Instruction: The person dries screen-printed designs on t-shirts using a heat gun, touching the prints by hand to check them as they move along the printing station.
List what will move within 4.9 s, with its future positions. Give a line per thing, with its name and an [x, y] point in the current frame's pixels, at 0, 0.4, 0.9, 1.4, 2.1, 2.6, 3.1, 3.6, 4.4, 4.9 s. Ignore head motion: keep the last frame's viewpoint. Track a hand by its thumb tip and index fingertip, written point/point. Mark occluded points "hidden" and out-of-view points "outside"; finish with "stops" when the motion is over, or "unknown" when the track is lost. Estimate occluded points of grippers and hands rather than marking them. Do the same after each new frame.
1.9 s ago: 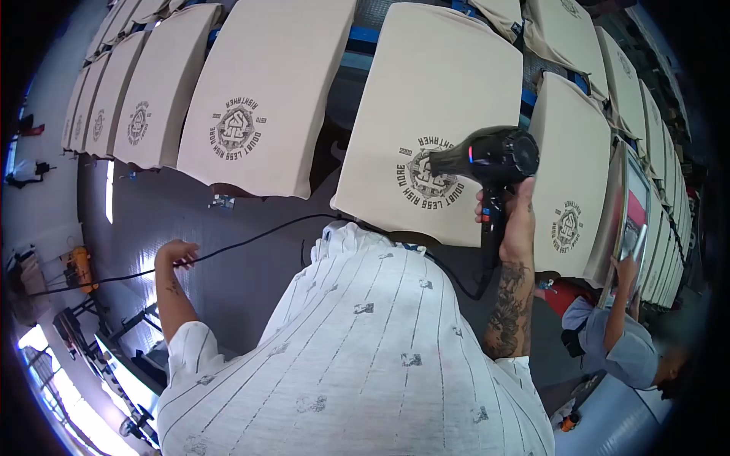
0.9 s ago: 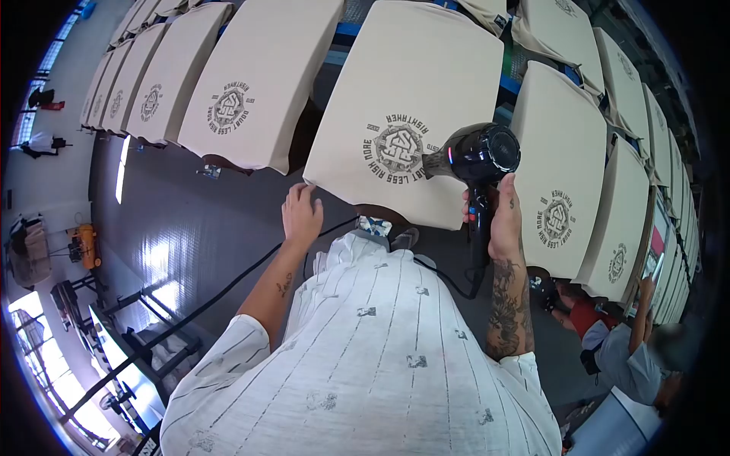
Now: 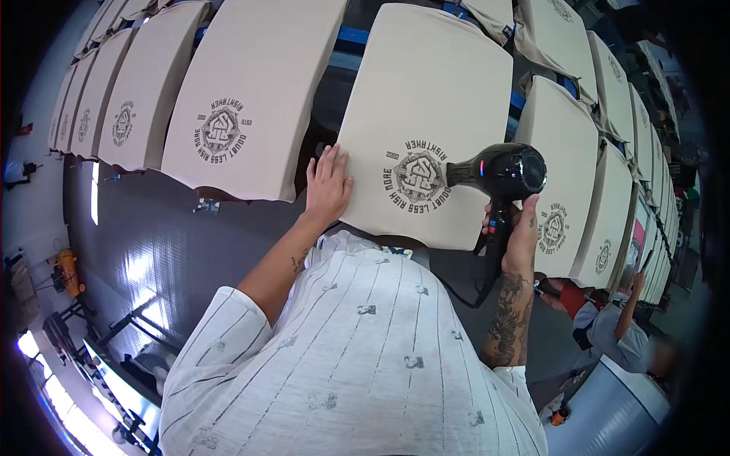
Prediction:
black hair dryer: [504, 176] [488, 136] [476, 153] [471, 161] [506, 198] [446, 151] [510, 162] [562, 255] [616, 252] [600, 248]
black power cord: [465, 301] [444, 268] [448, 289] [448, 299] [459, 314] [447, 290] [463, 280] [437, 304] [560, 305] [391, 272]
left hand: [348, 177]/[345, 154] [345, 176]/[341, 152] [345, 180]/[338, 157] [354, 186]/[350, 164] [364, 187]/[361, 166] [362, 183]/[358, 161] [411, 166]/[406, 139] [452, 171]/[442, 139] [504, 218]/[503, 203] [455, 274]/[450, 259]
right hand: [536, 192]/[496, 191] [526, 148]/[488, 149] [514, 166]/[475, 166] [510, 175]/[471, 174] [536, 219]/[498, 214] [488, 164]/[448, 165] [543, 180]/[506, 174] [581, 274]/[553, 265] [625, 266]/[607, 258] [616, 259]/[594, 258]

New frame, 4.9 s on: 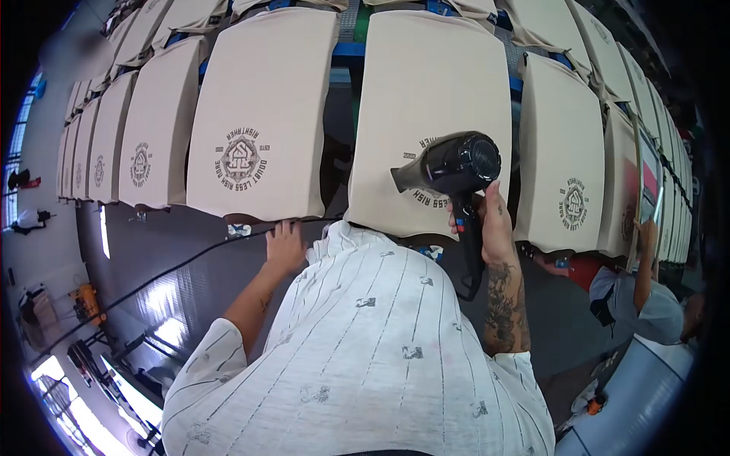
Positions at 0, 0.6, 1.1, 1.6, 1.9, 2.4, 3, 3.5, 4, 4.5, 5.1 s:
black hair dryer: [456, 168] [578, 252] [540, 202] [459, 144] [512, 138] [468, 182] [537, 179] [460, 166] [502, 136] [558, 198] [614, 246]
black power cord: [222, 243] [282, 291] [277, 301] [251, 255] [224, 248] [277, 279] [322, 267] [302, 285] [288, 253] [377, 250] [512, 276]
left hand: [307, 244]/[301, 229] [234, 330]/[231, 332] [326, 258]/[321, 264] [349, 226]/[342, 213] [365, 200]/[361, 182] [389, 201]/[382, 181] [413, 225]/[400, 208] [393, 200]/[379, 183] [419, 174]/[406, 152] [463, 159]/[445, 131] [472, 168]/[454, 144]
right hand: [499, 178]/[457, 188] [601, 270]/[571, 259] [534, 227]/[535, 213] [460, 172]/[464, 157] [504, 160]/[512, 152] [472, 208]/[474, 198] [535, 204]/[535, 192] [468, 194]/[466, 176] [511, 146]/[505, 146] [567, 213]/[556, 211] [625, 258]/[608, 254]

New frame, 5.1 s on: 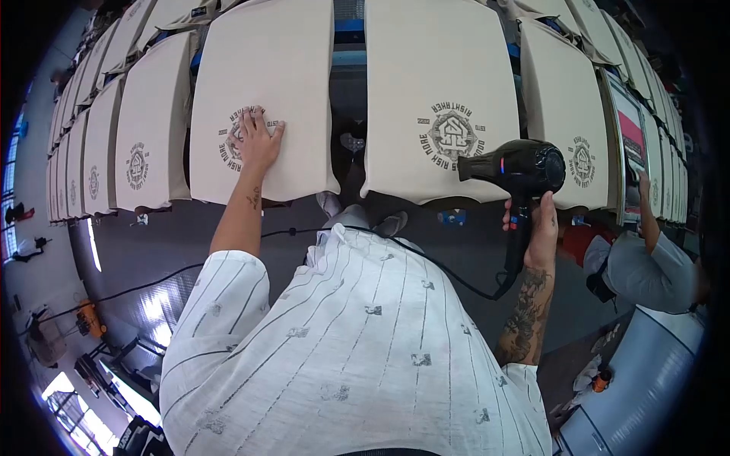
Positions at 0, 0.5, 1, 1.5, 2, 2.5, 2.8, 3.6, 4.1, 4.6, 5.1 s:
black hair dryer: [522, 171] [522, 95] [515, 97] [485, 113] [541, 158] [544, 148] [494, 122] [505, 79] [499, 135] [501, 111] [535, 100]
black power cord: [285, 231] [197, 204] [199, 206] [268, 218] [341, 259] [331, 270] [301, 244] [287, 194] [283, 225] [288, 217] [316, 198]
left hand: [281, 124]/[256, 107] [347, 138]/[335, 114] [383, 151]/[378, 125] [397, 169]/[387, 142] [424, 195]/[410, 174] [422, 191]/[409, 171] [409, 175]/[396, 154] unknown
right hand: [550, 189]/[515, 188] [552, 107]/[519, 109] [547, 107]/[511, 116] [523, 120]/[486, 133] [570, 168]/[534, 174] [574, 156]/[537, 165] [533, 128]/[493, 147] [539, 85]/[506, 91] [538, 140]/[502, 154] [539, 117]/[503, 123] [566, 109]/[534, 110]

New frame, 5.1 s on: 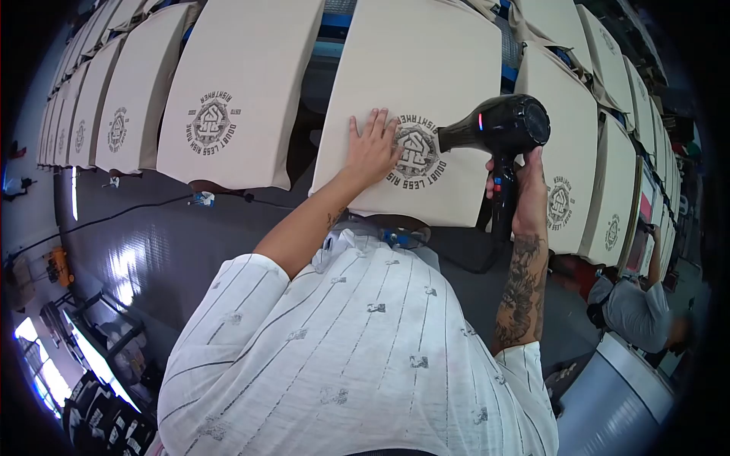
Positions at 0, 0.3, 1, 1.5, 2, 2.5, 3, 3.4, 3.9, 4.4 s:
black hair dryer: [504, 130] [558, 198] [620, 236] [608, 212] [608, 244] [615, 209] [607, 241] [615, 207] [621, 232] [605, 202]
black power cord: [245, 198] [303, 224] [469, 284] [341, 259] [366, 260] [330, 232] [328, 262] [394, 292] [452, 289] [549, 297]
left hand: [400, 147]/[392, 120] [444, 146]/[432, 113] [478, 291]/[460, 278] [286, 251]/[271, 252] [323, 250]/[304, 257] [299, 225]/[283, 222] [290, 281]/[275, 279] [432, 268]/[418, 272] [485, 260]/[474, 254] [537, 211]/[536, 193]
right hand: [538, 147]/[501, 141] [582, 221]/[553, 205] [610, 244]/[614, 236] [600, 230]/[603, 218] [601, 262]/[604, 249] [606, 223]/[610, 213] [601, 257]/[602, 246] [613, 222]/[609, 215] [619, 248]/[615, 239] [607, 221]/[602, 212]

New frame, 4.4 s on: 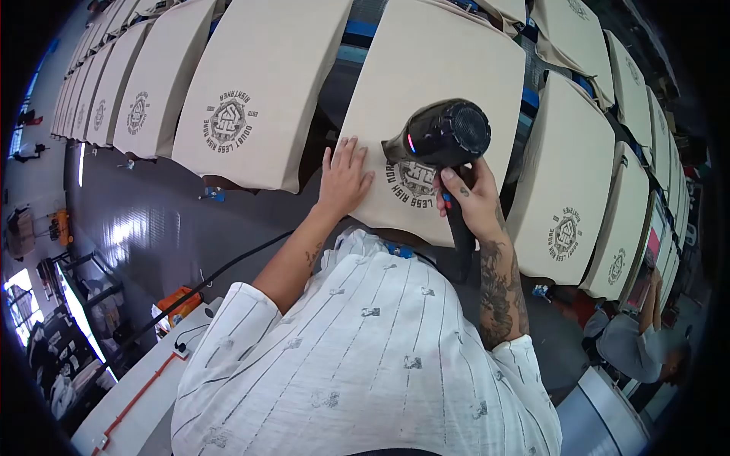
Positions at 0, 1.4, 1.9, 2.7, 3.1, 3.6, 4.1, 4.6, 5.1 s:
black hair dryer: [443, 138] [599, 279] [617, 259] [617, 259] [629, 285] [641, 248] [627, 241] [628, 247] [621, 272]
black power cord: [240, 258] [370, 360] [531, 292] [535, 316] [550, 348] [531, 340] [520, 306] [517, 325] [546, 341]
left hand: [368, 173]/[360, 148] [454, 165]/[438, 134] [463, 171]/[448, 139] [544, 256]/[551, 233] [545, 278]/[548, 257] [548, 270]/[550, 249] [545, 248]/[545, 226] [545, 249]/[546, 227] [547, 274]/[547, 257]
right hand: [447, 170]/[449, 160] [592, 296]/[590, 286] [613, 277]/[611, 266] [616, 276]/[611, 267] [626, 300]/[622, 290] [639, 261]/[635, 251] [626, 258]/[622, 249] [628, 264]/[623, 254] [620, 288]/[615, 277]

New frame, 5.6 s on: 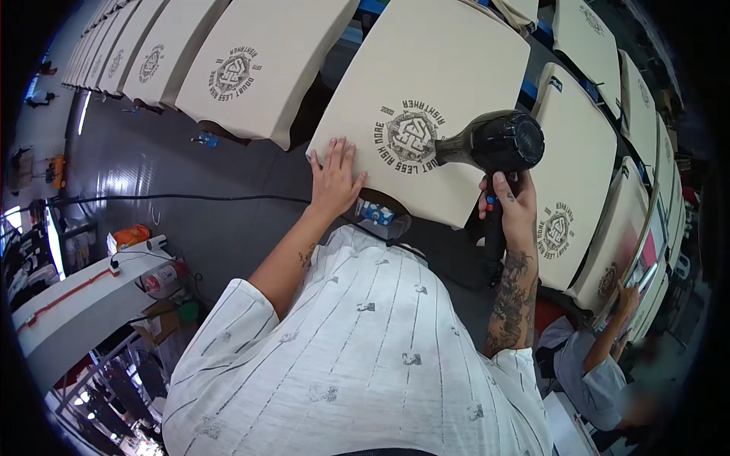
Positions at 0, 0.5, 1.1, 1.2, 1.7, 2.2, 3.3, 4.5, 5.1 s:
black hair dryer: [498, 146] [444, 63] [510, 181] [527, 204] [596, 311] [601, 296] [619, 311] [600, 267] [627, 239]
black power cord: [228, 197] [219, 160] [253, 165] [226, 176] [383, 288] [387, 287] [361, 286] [505, 289] hidden
left hand: [362, 172]/[351, 146] [365, 125]/[355, 98] [449, 136]/[444, 100] [449, 138]/[444, 101] [333, 188]/[313, 167] [369, 293]/[358, 296] [312, 292]/[310, 291] [531, 250]/[534, 228] [539, 250]/[543, 227]
right hand: [495, 171]/[495, 161] [441, 84]/[447, 81] [505, 206]/[504, 197] [521, 229]/[518, 217] [587, 325]/[589, 315] [597, 310]/[598, 301] [610, 325]/[610, 317] [597, 285]/[595, 275] [622, 253]/[620, 247]

